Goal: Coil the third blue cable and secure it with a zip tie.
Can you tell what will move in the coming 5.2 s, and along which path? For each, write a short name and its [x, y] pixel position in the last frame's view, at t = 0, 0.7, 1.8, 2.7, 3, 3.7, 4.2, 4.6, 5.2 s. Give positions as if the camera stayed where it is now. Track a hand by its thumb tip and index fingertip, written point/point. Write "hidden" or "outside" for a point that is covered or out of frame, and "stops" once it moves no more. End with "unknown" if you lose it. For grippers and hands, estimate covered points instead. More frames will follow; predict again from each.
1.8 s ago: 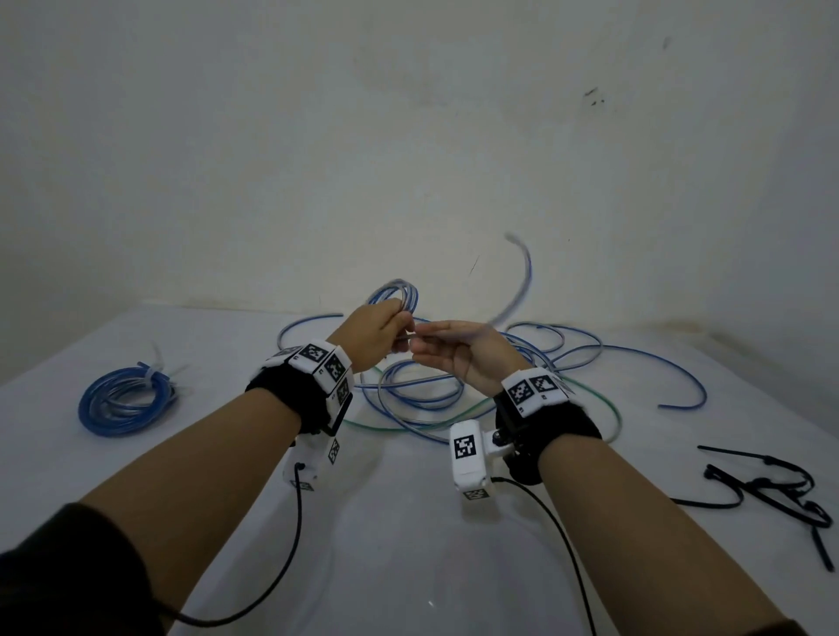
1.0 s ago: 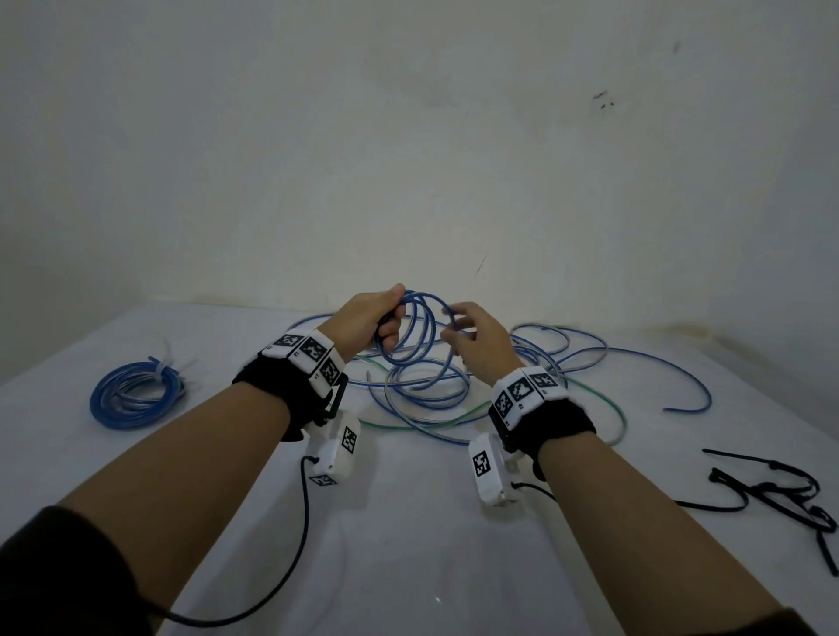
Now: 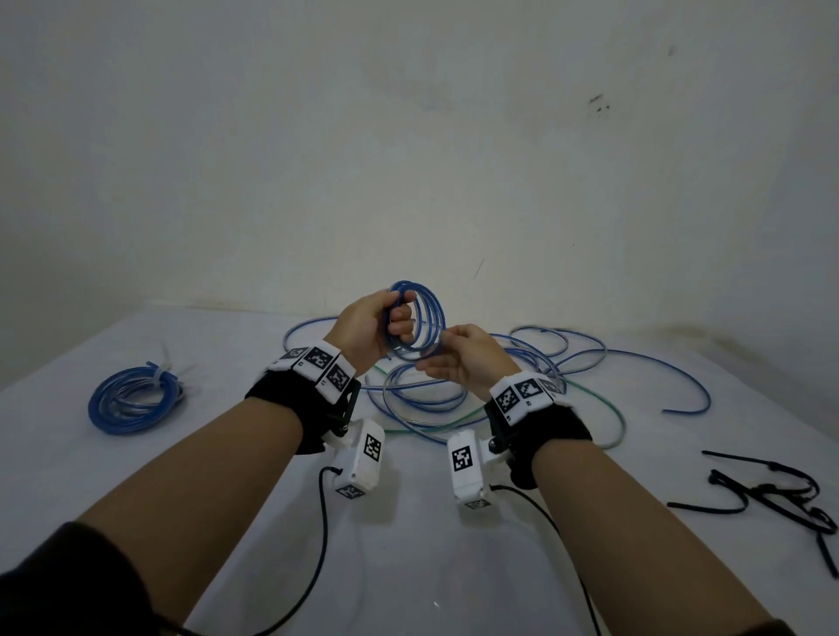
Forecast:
blue cable: [416, 319] [420, 341] [457, 299] [456, 341] [527, 358] [724, 415] [716, 424] [653, 392] [523, 358]
black zip tie: hidden hidden hidden hidden hidden hidden [755, 490] [738, 406] [574, 310]
left hand: [397, 295]/[413, 299] [416, 299]/[419, 328] [392, 288]/[412, 296] [451, 293]/[458, 320] [527, 303]/[531, 332] [711, 382]/[724, 399] [709, 376]/[720, 405] [646, 349]/[656, 375] [516, 309]/[511, 323]
right hand: [440, 331]/[440, 331] [430, 312]/[417, 314] [494, 287]/[480, 287] [471, 299]/[459, 303] [545, 313]/[535, 314] [773, 392]/[747, 410] [771, 514]/[787, 510] [733, 400]/[740, 411] [551, 332]/[554, 334]

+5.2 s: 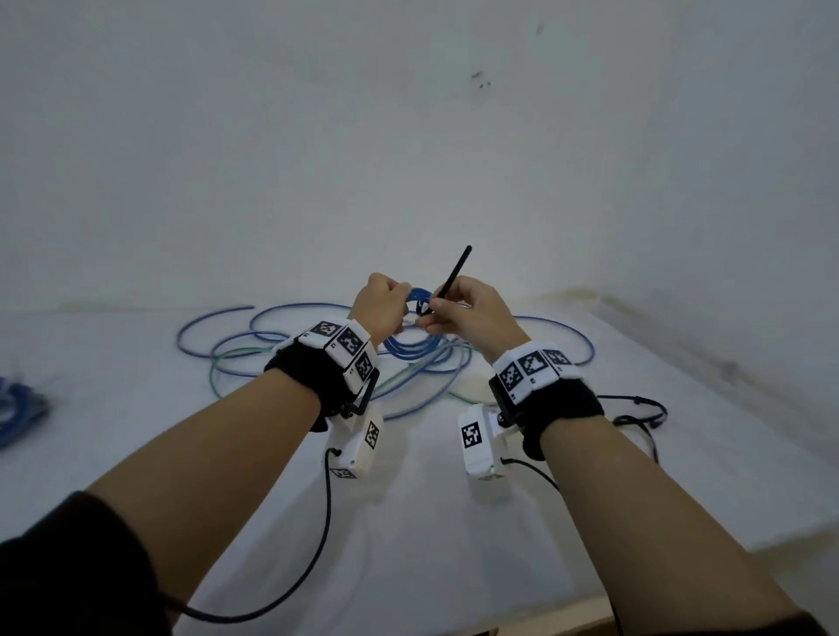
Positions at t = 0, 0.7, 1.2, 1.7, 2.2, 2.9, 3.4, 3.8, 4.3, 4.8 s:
blue cable: [414, 328] [303, 327] [266, 328] [258, 331] [260, 331] [281, 346] [291, 350] [302, 348] [268, 320] [159, 323]
black zip tie: [451, 277] [322, 256] [288, 284] [277, 295] [281, 297] [312, 299] [318, 289] [328, 291] [262, 271] [176, 257]
left hand: [405, 282]/[399, 295] [305, 277]/[299, 288] [264, 267]/[262, 270] [256, 274]/[255, 276] [263, 280]/[263, 283] [289, 301]/[294, 304] [291, 298]/[299, 302] [303, 296]/[306, 303] [253, 272]/[261, 275] [144, 275]/[149, 273]
right hand: [433, 300]/[434, 301] [315, 260]/[311, 270] [287, 271]/[279, 288] [280, 285]/[275, 298] [285, 289]/[279, 304] [323, 275]/[319, 278] [312, 282]/[313, 292] [322, 282]/[325, 290] [287, 261]/[294, 277] [192, 295]/[185, 299]

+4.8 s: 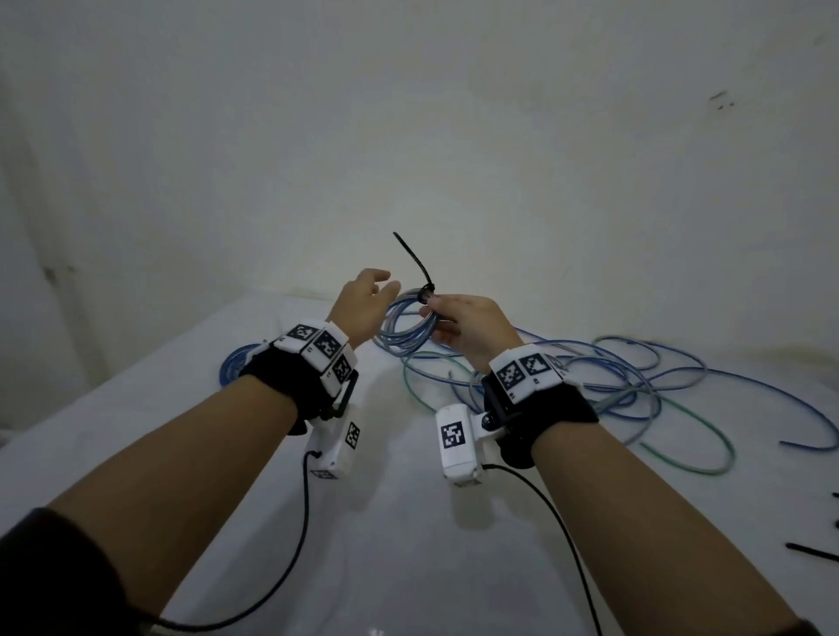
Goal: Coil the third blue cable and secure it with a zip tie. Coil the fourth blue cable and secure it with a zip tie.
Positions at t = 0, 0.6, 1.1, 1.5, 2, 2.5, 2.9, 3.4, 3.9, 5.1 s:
blue cable: [405, 324] [227, 360] [252, 385] stops
black zip tie: [419, 268] [261, 311] [272, 344] stops
blue cable: hidden hidden hidden hidden [565, 364] [557, 381] [543, 333] [549, 273] [541, 264] [496, 275]
left hand: [394, 280]/[392, 278] [223, 338]/[222, 345] [236, 253]/[244, 259] [433, 277]/[433, 284] [554, 379]/[545, 380] [495, 417]/[497, 408] [528, 332]/[520, 336] [495, 319]/[506, 324] [496, 273]/[503, 295] [470, 274]/[492, 273]
right hand: [429, 302]/[425, 305] [251, 364]/[254, 367] [290, 363]/[301, 374] [462, 345]/[467, 358] [586, 427]/[573, 412] [583, 400]/[579, 396] [557, 336]/[553, 341] [592, 301]/[587, 293] [548, 310]/[574, 263] [541, 325]/[524, 336]

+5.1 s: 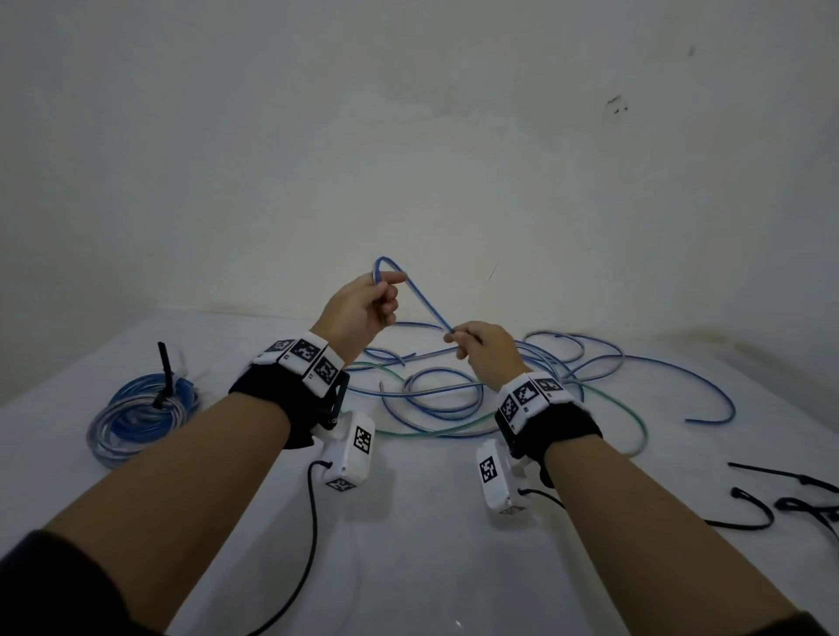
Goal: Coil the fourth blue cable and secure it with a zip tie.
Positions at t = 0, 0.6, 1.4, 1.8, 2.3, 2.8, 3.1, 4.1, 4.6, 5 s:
blue cable: [409, 282] [401, 293] [425, 327] [431, 333] [420, 287] [402, 271] [395, 275] [430, 330] [404, 293] [382, 313]
left hand: [382, 282]/[403, 281] [409, 304]/[421, 320] [416, 338]/[406, 343] [430, 341]/[417, 369] [392, 269]/[400, 290] [376, 262]/[390, 284] [382, 268]/[395, 292] [429, 329]/[434, 356] [381, 279]/[389, 297] [327, 289]/[358, 309]
right hand: [461, 329]/[446, 342] [427, 353]/[422, 348] [451, 321]/[449, 326] [453, 323]/[453, 332] [484, 337]/[480, 334] [480, 330]/[465, 324] [459, 339]/[439, 326] [480, 341]/[465, 328] [495, 345]/[478, 304] [489, 320]/[488, 329]

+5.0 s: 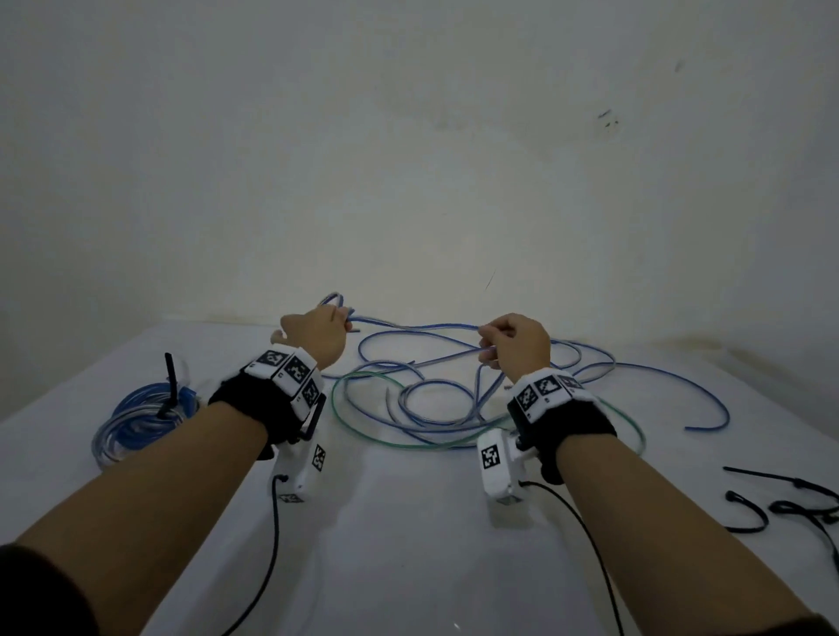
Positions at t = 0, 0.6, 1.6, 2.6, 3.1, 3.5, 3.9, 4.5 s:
blue cable: [380, 321] [403, 334] [371, 286] [355, 283] [416, 335] [435, 352] [436, 366] [417, 351]
left hand: [327, 298]/[357, 318] [393, 317]/[393, 345] [335, 278]/[354, 283] [306, 266]/[322, 273] [424, 352]/[434, 362] [433, 354]/[437, 377] [432, 361]/[433, 383] [403, 318]/[405, 347]
right hand: [485, 328]/[484, 336] [415, 346]/[409, 338] [486, 342]/[491, 348] [483, 379]/[482, 387] [449, 371]/[445, 372] [464, 347]/[452, 351] [473, 322]/[467, 324] [456, 341]/[469, 318]

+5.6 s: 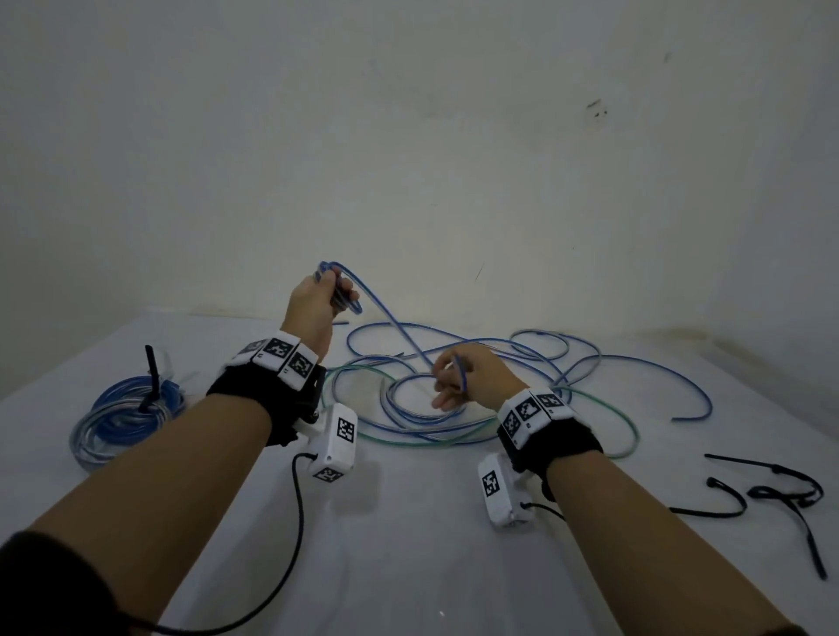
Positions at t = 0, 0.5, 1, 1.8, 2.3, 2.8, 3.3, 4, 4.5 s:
blue cable: [346, 286] [420, 340] [409, 336] [415, 326] [409, 349] [419, 330] [432, 318] [426, 332] [423, 350]
left hand: [329, 269]/[342, 274] [409, 323]/[420, 349] [392, 295]/[403, 324] [396, 296]/[416, 323] [401, 301]/[410, 338] [380, 279]/[387, 296] [399, 322]/[413, 325] [387, 306]/[407, 298] [402, 323]/[415, 300]
right hand: [441, 375]/[436, 376] [434, 297]/[423, 304] [438, 338]/[433, 326] [418, 350]/[407, 345] [414, 312]/[407, 320] [443, 303]/[435, 316] [468, 304]/[456, 307] [436, 320]/[427, 317] [428, 320]/[421, 308]

